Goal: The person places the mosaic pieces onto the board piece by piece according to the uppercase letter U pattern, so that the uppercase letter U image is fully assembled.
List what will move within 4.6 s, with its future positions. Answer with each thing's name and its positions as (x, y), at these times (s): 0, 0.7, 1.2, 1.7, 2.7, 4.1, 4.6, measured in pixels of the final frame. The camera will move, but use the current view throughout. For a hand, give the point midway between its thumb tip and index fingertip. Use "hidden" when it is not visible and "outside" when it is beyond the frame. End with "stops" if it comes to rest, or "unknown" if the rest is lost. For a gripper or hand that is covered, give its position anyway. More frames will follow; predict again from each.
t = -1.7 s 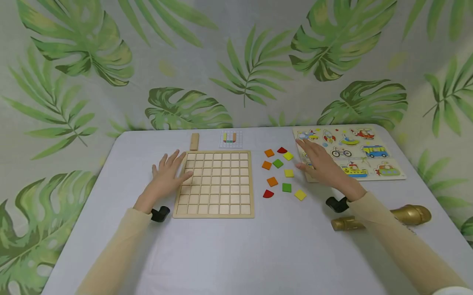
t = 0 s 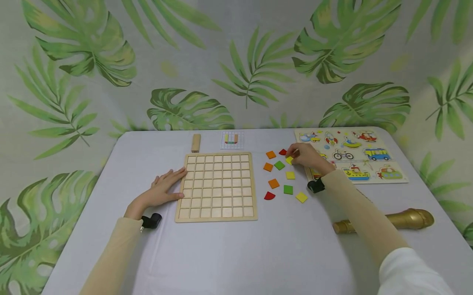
yellow square tile: (290, 160) (291, 162) (274, 158) (240, 163) (200, 167) stops
right hand: (292, 159) (293, 158) (276, 155) (244, 159) (206, 163) (249, 157) (282, 156)

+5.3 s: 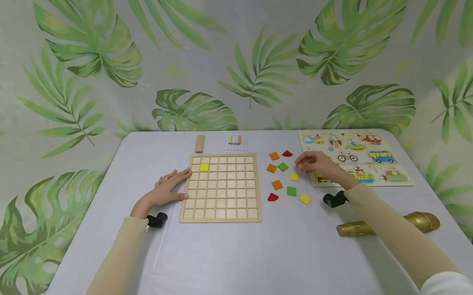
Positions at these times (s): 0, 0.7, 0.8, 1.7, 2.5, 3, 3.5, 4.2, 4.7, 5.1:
yellow square tile: (293, 176) (294, 177) (293, 177) (284, 173) (239, 170) (214, 171) (203, 174) stops
right hand: (299, 165) (296, 175) (295, 176) (285, 170) (241, 167) (218, 167) (207, 171) (207, 172) (225, 165) (256, 166)

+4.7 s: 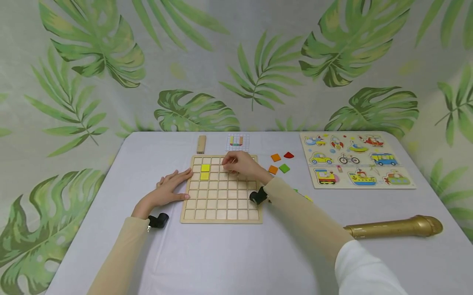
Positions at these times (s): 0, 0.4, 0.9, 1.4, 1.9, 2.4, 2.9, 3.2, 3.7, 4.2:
yellow square tile: (306, 201) (306, 201) (306, 201) (306, 201) (306, 201) (307, 201) (300, 195) (289, 190) (260, 186) (226, 185)
right hand: (227, 166) (257, 167) (295, 174) (307, 181) (307, 196) (308, 200) (301, 192) (290, 187) (262, 182) (229, 181)

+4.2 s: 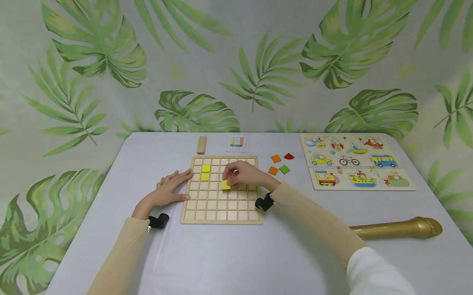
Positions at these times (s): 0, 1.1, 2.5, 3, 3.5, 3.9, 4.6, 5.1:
yellow square tile: (226, 185) (203, 186) stops
red quarter-circle tile: (274, 200) (274, 200) (274, 200) (274, 200) (274, 200) (273, 201) (265, 194) (237, 194)
right hand: (229, 182) (208, 182) (277, 174) (281, 182) (276, 196) (276, 200) (268, 191) (242, 191)

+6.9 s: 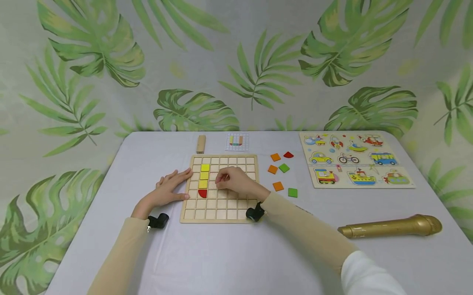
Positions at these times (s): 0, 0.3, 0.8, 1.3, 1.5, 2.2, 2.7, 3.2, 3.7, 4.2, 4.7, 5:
green square tile: (293, 193) (293, 193) (293, 193) (293, 193) (293, 193) (292, 192) (292, 193) (285, 188) (262, 187) (231, 189) (212, 194) (212, 193)
right hand: (221, 184) (242, 178) (278, 171) (293, 172) (295, 175) (293, 190) (292, 191) (287, 186) (264, 183) (233, 186) (216, 190) (214, 190)

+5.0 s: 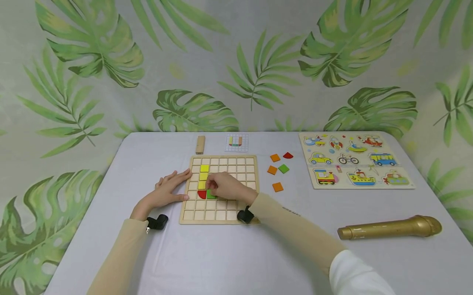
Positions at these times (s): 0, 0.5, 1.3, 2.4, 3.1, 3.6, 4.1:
green square tile: (283, 169) (283, 169) hidden (283, 169) (285, 170) (267, 175) (236, 186)
right hand: (213, 191) (215, 189) (277, 166) (287, 166) (288, 167) (269, 172) (240, 183)

